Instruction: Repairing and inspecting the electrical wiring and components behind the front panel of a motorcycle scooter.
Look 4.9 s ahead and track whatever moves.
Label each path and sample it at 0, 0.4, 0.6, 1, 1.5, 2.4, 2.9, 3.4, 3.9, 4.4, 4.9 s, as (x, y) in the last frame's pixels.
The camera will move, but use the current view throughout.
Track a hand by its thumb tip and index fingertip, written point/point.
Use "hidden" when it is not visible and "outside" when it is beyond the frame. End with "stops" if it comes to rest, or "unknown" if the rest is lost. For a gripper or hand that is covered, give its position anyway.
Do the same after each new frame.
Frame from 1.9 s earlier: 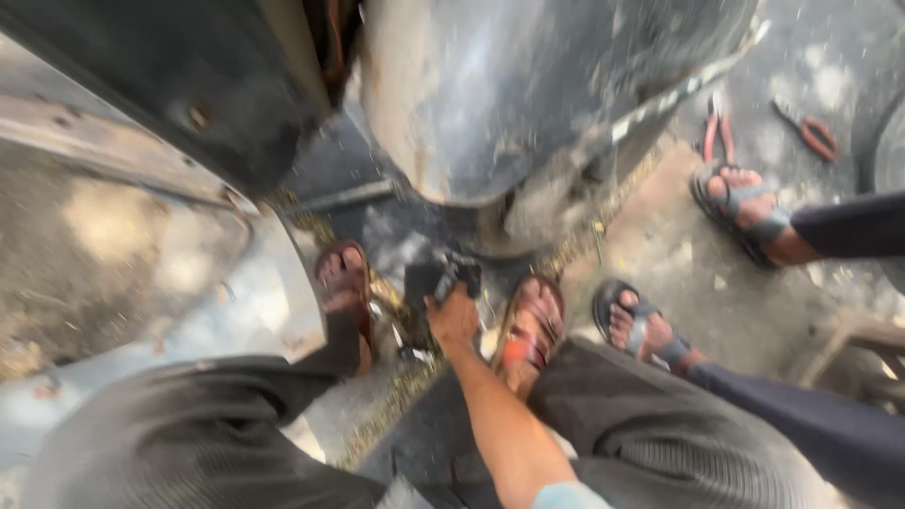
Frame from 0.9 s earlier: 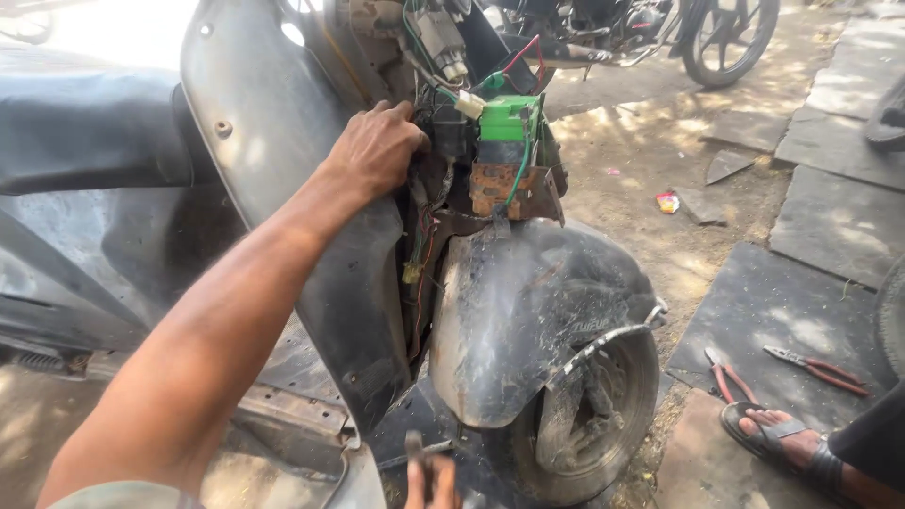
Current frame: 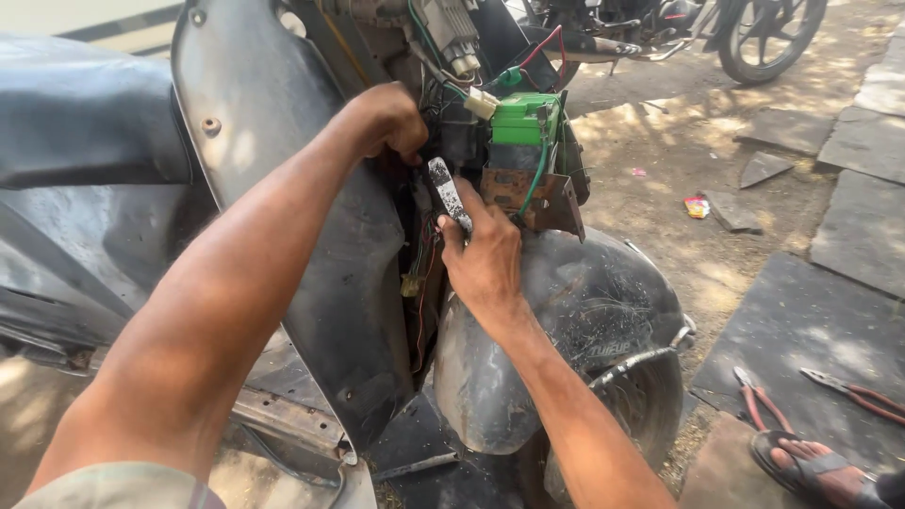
small metal utility knife: (448, 195) (455, 188) (453, 194) (449, 185) (449, 203) (451, 187) (447, 195) (445, 189) (449, 203) (455, 196) (446, 214)
scooter wiring harness: (423, 191) (433, 183) (436, 192) (433, 192) (431, 187) (436, 193) (434, 189) (433, 192) (439, 184) (445, 188) (434, 185)
left hand: (421, 158)/(389, 139) (412, 166)/(409, 152) (440, 178)/(420, 160) (421, 162)/(412, 149) (428, 156)/(417, 153) (429, 160)/(423, 160) (432, 163)/(417, 149) (435, 152)/(428, 144) (444, 142)/(425, 148) (449, 146)/(428, 152) (442, 143)/(422, 142)
right hand: (443, 217)/(459, 173) (458, 213)/(467, 171) (456, 215)/(463, 174) (453, 213)/(460, 179) (457, 228)/(458, 197) (454, 211)/(460, 176) (453, 217)/(453, 182) (446, 222)/(457, 183) (454, 235)/(451, 189) (462, 218)/(461, 181) (460, 231)/(453, 193)

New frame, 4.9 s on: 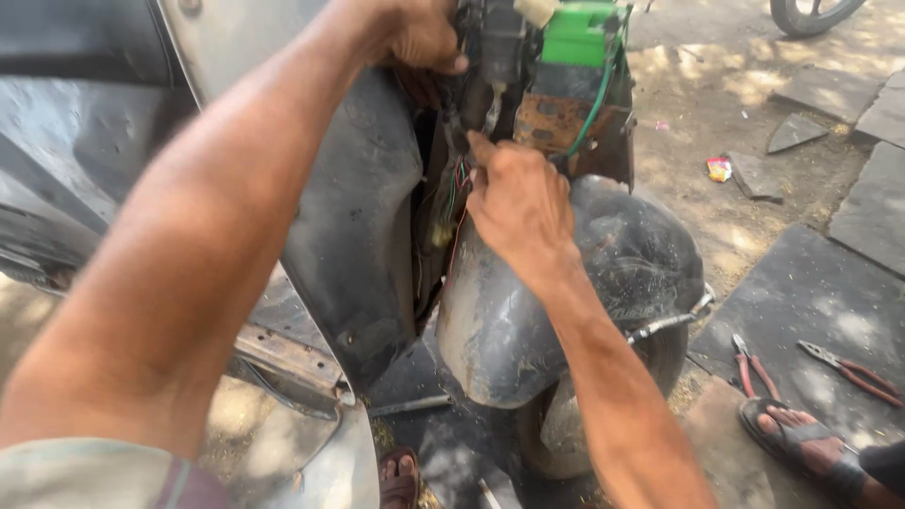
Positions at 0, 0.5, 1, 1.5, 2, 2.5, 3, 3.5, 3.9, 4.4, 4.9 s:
small metal utility knife: (465, 146) (474, 120) (466, 125) (460, 118) (467, 125) (472, 126) (470, 120) (469, 128) (466, 127) (468, 126) (468, 134)
left hand: (466, 57)/(443, 55) (448, 72)/(437, 64) (432, 63)/(424, 53) (431, 69)/(425, 59) (431, 73)/(428, 57) (446, 67)/(444, 73) (436, 62)/(438, 74) (450, 53)/(451, 76) (437, 63)/(441, 78) (446, 67)/(450, 84) (415, 52)/(414, 37)
right hand: (480, 168)/(476, 119) (475, 151)/(482, 98) (466, 155)/(471, 102) (471, 171)/(472, 104) (471, 170)/(477, 104) (475, 171)/(478, 108) (471, 165)/(475, 104) (478, 173)/(479, 110) (471, 166)/(474, 109) (467, 169)/(475, 107) (474, 163)/(474, 115)

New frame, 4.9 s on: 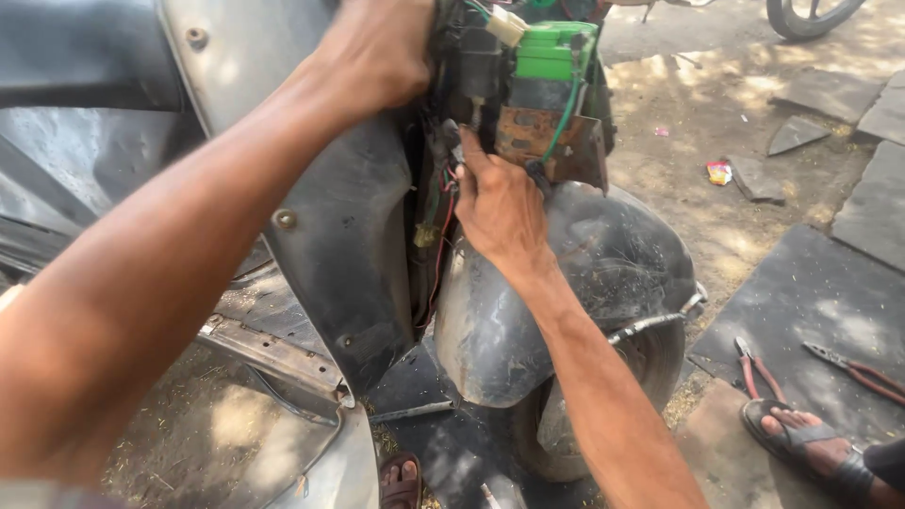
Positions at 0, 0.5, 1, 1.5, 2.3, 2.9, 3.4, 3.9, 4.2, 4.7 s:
small metal utility knife: (455, 146) (484, 130) (485, 130) (481, 141) (421, 138) (426, 139) (425, 169) (447, 163) (447, 162) (420, 149)
scooter wiring harness: (440, 134) (436, 100) (433, 98) (443, 118) (435, 106) (436, 108) (445, 101) (411, 105) (416, 103) (434, 103)
left hand: (404, 72)/(404, 58) (456, 120)/(409, 112) (428, 114)/(416, 116) (412, 118)/(425, 123) (416, 123)/(448, 127) (415, 128)/(450, 115) (421, 117)/(454, 112) (415, 116)/(401, 115) (408, 116)/(403, 122) (410, 119)/(420, 116)
right hand: (461, 173)/(461, 128) (488, 162)/(498, 110) (492, 162)/(498, 111) (485, 167)/(488, 115) (425, 166)/(427, 119) (433, 166)/(431, 117) (437, 188)/(430, 135) (456, 192)/(460, 145) (456, 192)/(459, 144) (430, 174)/(428, 125)

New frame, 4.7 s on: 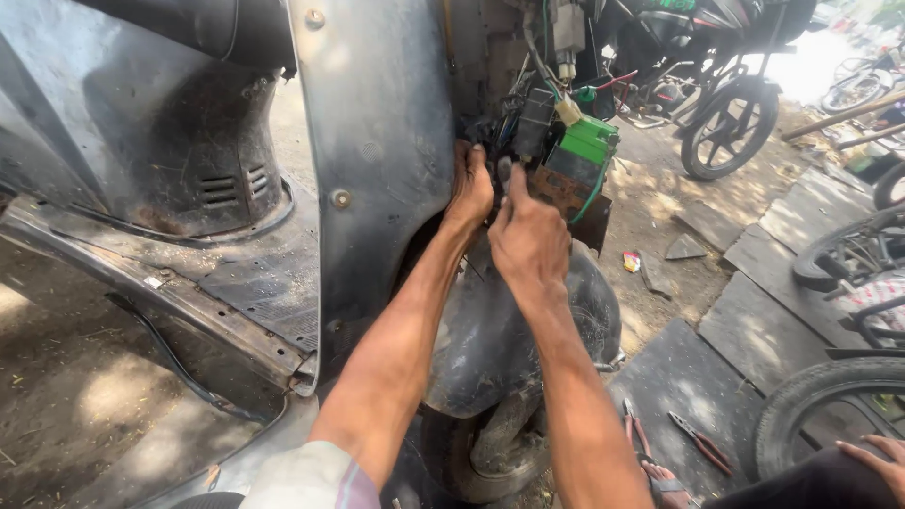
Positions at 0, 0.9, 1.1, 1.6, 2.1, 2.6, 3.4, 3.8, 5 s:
small metal utility knife: (505, 178) (496, 194) (497, 189) (501, 163) (498, 194) (516, 173) (500, 181) (506, 173) (659, 381)
left hand: (475, 147)/(476, 146) (477, 143)/(485, 152) (480, 146)/(485, 154) (479, 145)/(486, 156) (477, 144)/(485, 148) (481, 148)/(489, 158) (477, 144)/(488, 157) (480, 147)/(490, 160) (462, 210)/(449, 201)
right hand: (507, 201)/(517, 162) (495, 212)/(505, 170) (502, 211)/(507, 172) (497, 190)/(513, 147) (505, 210)/(510, 172) (506, 188)/(509, 161) (498, 195)/(506, 164) (504, 188)/(509, 156) (636, 399)/(633, 378)

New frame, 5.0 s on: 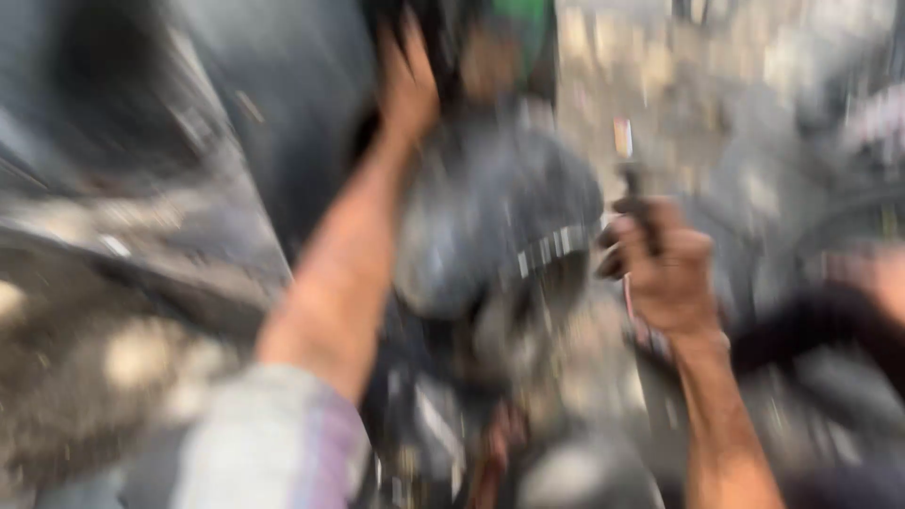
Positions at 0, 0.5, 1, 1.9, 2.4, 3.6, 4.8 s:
right hand: (609, 224)/(607, 203) (498, 458)/(501, 459) outside (630, 311)/(627, 306) (698, 221)/(694, 215) (434, 6)/outside outside

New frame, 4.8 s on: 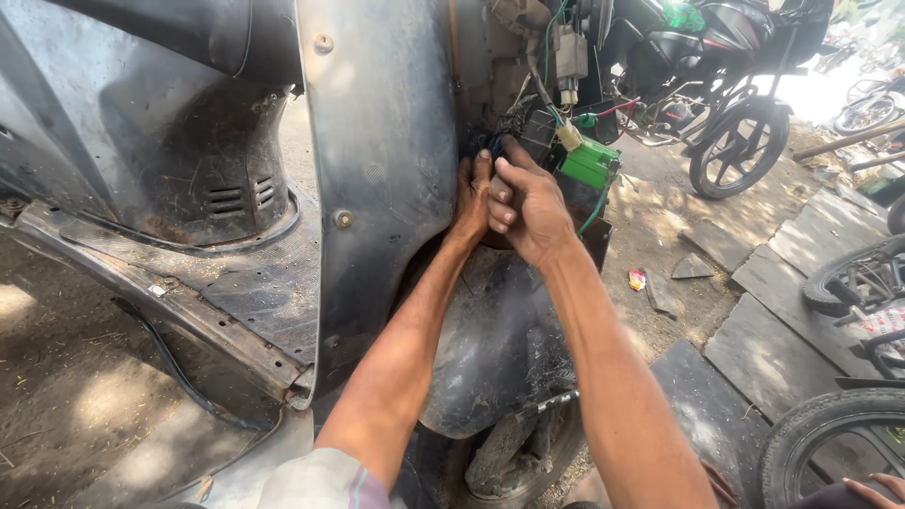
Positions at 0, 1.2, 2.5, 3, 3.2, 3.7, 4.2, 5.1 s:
scooter wiring harness: (495, 147) (500, 151) (495, 157) (499, 165) (493, 171) (499, 153) (500, 154) (486, 156)
left hand: (483, 149)/(493, 171) (506, 121)/(503, 81) (501, 108)/(517, 81) (516, 124)/(507, 104) (529, 118)/(509, 107) (529, 114)/(518, 85) (508, 123)/(510, 90) (500, 121)/(497, 87)
right hand: (501, 162)/(505, 138) (600, 116)/(591, 99) (579, 112)/(576, 100) (578, 112)/(579, 100) (578, 110)/(578, 99) (578, 110)/(579, 97) (577, 112)/(583, 101) (506, 208)/(502, 138)

